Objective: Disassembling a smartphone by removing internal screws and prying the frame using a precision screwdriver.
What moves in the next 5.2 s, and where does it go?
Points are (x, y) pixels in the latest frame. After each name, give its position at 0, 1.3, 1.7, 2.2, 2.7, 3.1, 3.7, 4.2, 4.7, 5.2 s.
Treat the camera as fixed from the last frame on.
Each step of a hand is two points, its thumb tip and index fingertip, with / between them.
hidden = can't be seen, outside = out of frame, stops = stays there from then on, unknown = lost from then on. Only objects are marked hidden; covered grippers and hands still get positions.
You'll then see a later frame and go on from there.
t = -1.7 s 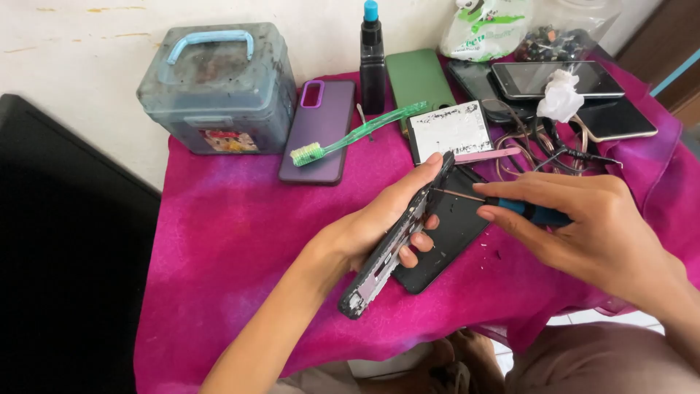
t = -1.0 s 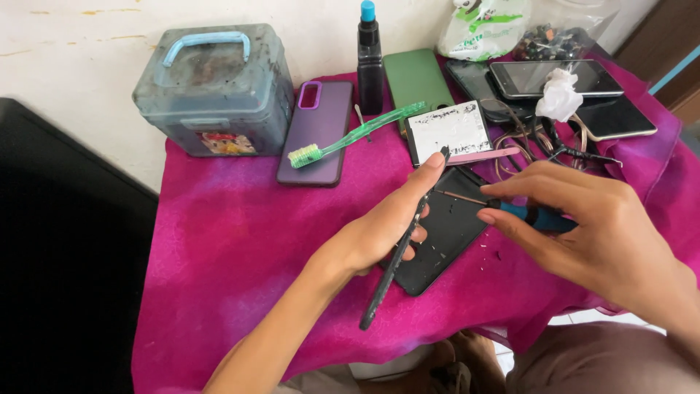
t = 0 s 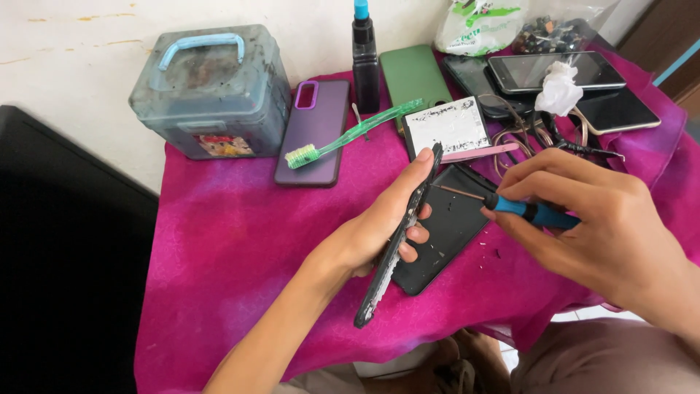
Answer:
opened black smartphone: (399, 238) (403, 244) (404, 241) (395, 227) (430, 255) (438, 255) (442, 256) (443, 256) (442, 252) (443, 258)
blue precision screwdriver: (527, 210) (509, 176) (502, 174) (532, 158) (479, 179) (460, 176) (463, 173) (462, 174) (466, 175) (473, 168)
left hand: (431, 147)/(433, 193) (437, 158)/(452, 162) (437, 160)/(458, 178) (412, 132)/(429, 196) (420, 152)/(493, 225) (428, 152)/(494, 175) (427, 154)/(493, 193) (420, 154)/(483, 184) (419, 161)/(475, 190) (422, 163)/(487, 180)
right hand: (495, 217)/(502, 202) (481, 184)/(486, 180) (480, 179)/(482, 167) (497, 158)/(496, 154) (441, 181)/(432, 178) (423, 186)/(418, 185) (432, 188)/(424, 186) (428, 190)/(421, 192) (430, 193)/(422, 191) (430, 195)/(428, 190)

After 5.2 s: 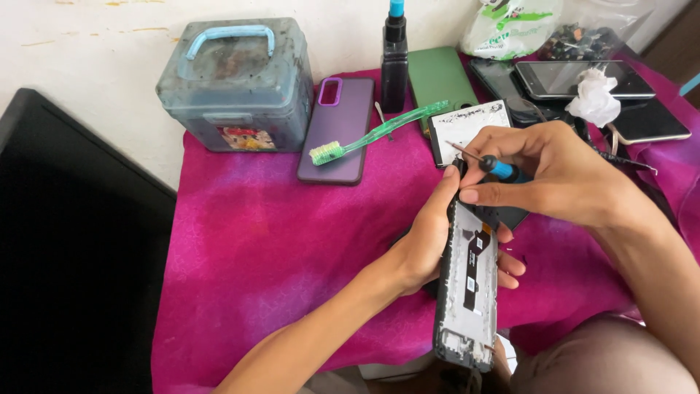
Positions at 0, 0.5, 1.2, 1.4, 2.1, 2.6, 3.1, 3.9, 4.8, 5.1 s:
opened black smartphone: (468, 263) (467, 263) (468, 260) (468, 259) (472, 257) (474, 257) (449, 235) (452, 241) stops
blue precision screwdriver: (511, 173) (514, 173) (503, 206) (503, 218) (519, 192) (516, 197) (550, 162) (575, 168) (584, 172) (592, 164)
left hand: (452, 165)/(516, 185) (450, 162)/(517, 230) (442, 158)/(521, 197) (443, 159)/(518, 194) (444, 158)/(524, 213) (441, 159)/(522, 218) (451, 153)/(499, 162) (439, 153)/(506, 162) (431, 148)/(504, 156) (432, 148)/(510, 158)
right hand: (464, 198)/(461, 193) (465, 197)/(461, 191) (461, 206)/(463, 195) (487, 192)/(468, 196) (460, 190)/(463, 186) (460, 195)/(464, 186) (496, 153)/(494, 156) (513, 160)/(512, 164) (517, 171)/(509, 158) (521, 168)/(521, 139)

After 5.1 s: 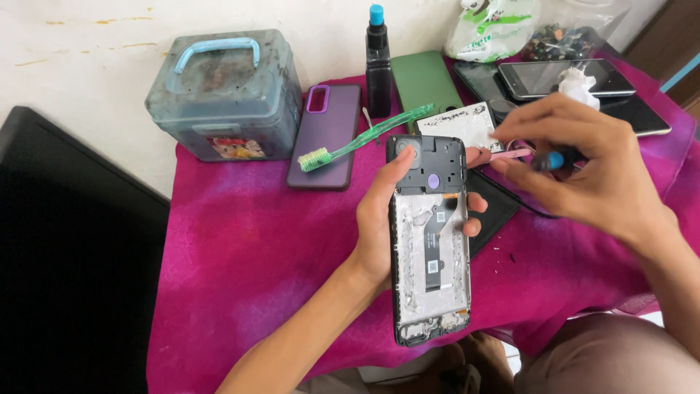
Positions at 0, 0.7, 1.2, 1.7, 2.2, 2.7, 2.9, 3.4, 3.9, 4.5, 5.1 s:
blue precision screwdriver: (561, 159) (565, 222) (559, 222) (556, 223) (556, 224) (561, 228) (563, 227) stops
left hand: (408, 149)/(484, 156) (403, 147)/(478, 153) (404, 149)/(482, 152) (404, 150)/(479, 153) (409, 153)/(482, 156) (414, 158)/(481, 163) (413, 156)/(483, 162) (415, 159)/(486, 164) (412, 158)/(484, 163) (411, 160)/(480, 161) (412, 165)/(479, 162)
right hand: (496, 165)/(494, 137) (544, 199)/(518, 136) (536, 195)/(495, 138) (521, 197)/(486, 151) (528, 199)/(482, 154) (534, 201)/(477, 166) (529, 201)/(479, 161) (529, 198)/(480, 163) (533, 201)/(476, 164) (527, 198)/(481, 164) (529, 197)/(484, 159)

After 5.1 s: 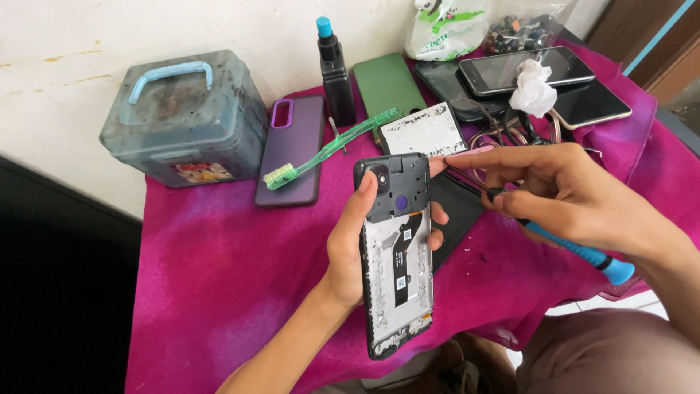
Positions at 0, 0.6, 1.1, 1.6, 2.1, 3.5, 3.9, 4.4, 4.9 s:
opened black smartphone: (397, 254) (398, 257) (398, 258) (399, 260) (399, 260) (400, 262) (403, 262) (410, 264) (412, 267)
blue precision screwdriver: (532, 224) (534, 225) (535, 226) (541, 229) (540, 228) (546, 230) (559, 261) (525, 280) (530, 283)
left hand: (367, 176)/(439, 165) (368, 176)/(442, 166) (369, 179)/(444, 168) (375, 181)/(447, 171) (374, 181)/(448, 171) (375, 179)/(449, 174) (377, 175)/(444, 177) (384, 170)/(450, 187) (386, 171)/(454, 195)
right hand: (492, 195)/(444, 161) (492, 197)/(441, 159) (498, 202)/(446, 160) (515, 208)/(446, 163) (503, 207)/(450, 153) (515, 212)/(445, 161) (524, 240)/(452, 196) (476, 263)/(410, 227) (485, 268)/(414, 229)

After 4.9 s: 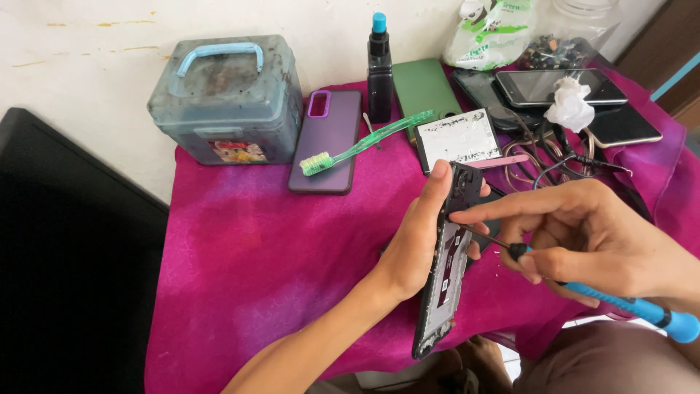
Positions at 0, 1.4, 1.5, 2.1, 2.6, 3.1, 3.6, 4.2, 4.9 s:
opened black smartphone: (448, 259) (441, 249) (440, 248) (445, 248) (443, 244) (434, 233) (437, 236) (427, 228) (434, 236)
blue precision screwdriver: (570, 281) (537, 226) (574, 222) (564, 239) (541, 239) (536, 230) (533, 252) (529, 221) (550, 234)
left hand: (436, 164)/(492, 195) (430, 153)/(484, 205) (427, 151)/(483, 204) (426, 150)/(487, 206) (425, 149)/(485, 202) (414, 136)/(473, 183) (413, 137)/(479, 197) (404, 128)/(464, 174) (426, 138)/(483, 201)
right hand: (522, 265)/(456, 222) (534, 247)/(506, 196) (576, 233)/(503, 189) (542, 249)/(551, 236) (538, 270)/(529, 220) (613, 259)/(548, 225) (508, 288)/(555, 236) (515, 280)/(545, 181) (521, 253)/(565, 236)

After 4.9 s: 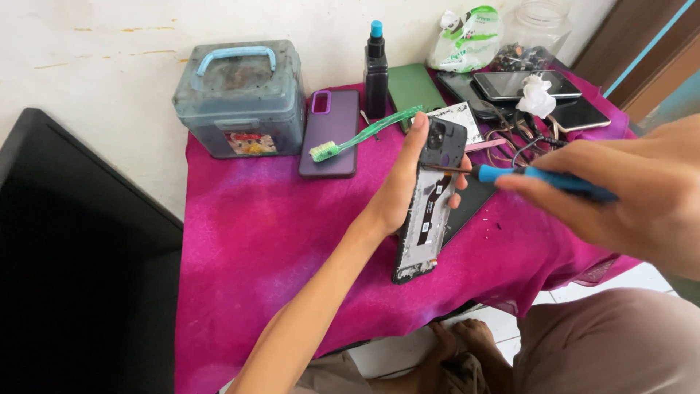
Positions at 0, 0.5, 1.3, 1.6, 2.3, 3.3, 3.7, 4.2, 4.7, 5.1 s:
opened black smartphone: (430, 200) (431, 202) (439, 208) (439, 209) (439, 211) (435, 205) (430, 201) (435, 206) (428, 200) (433, 204)
blue precision screwdriver: (522, 177) (519, 183) (536, 190) (537, 191) (537, 190) (528, 191) (515, 187) (523, 199) stops
left hand: (420, 117)/(468, 169) (419, 115)/(471, 167) (432, 121)/(476, 179) (434, 124)/(475, 180) (434, 124)/(476, 155) (424, 120)/(472, 120) (425, 113)/(469, 163) (428, 122)/(473, 125) (424, 115)/(471, 122) (430, 115)/(477, 137)
right hand: (502, 194)/(533, 178) (503, 199)/(526, 177) (516, 201)/(539, 187) (517, 196)/(535, 184) (502, 197)/(537, 189) (499, 195)/(526, 189) (503, 178)/(510, 175) (501, 199)/(518, 192) (496, 217)/(508, 170) (531, 192)/(523, 194)

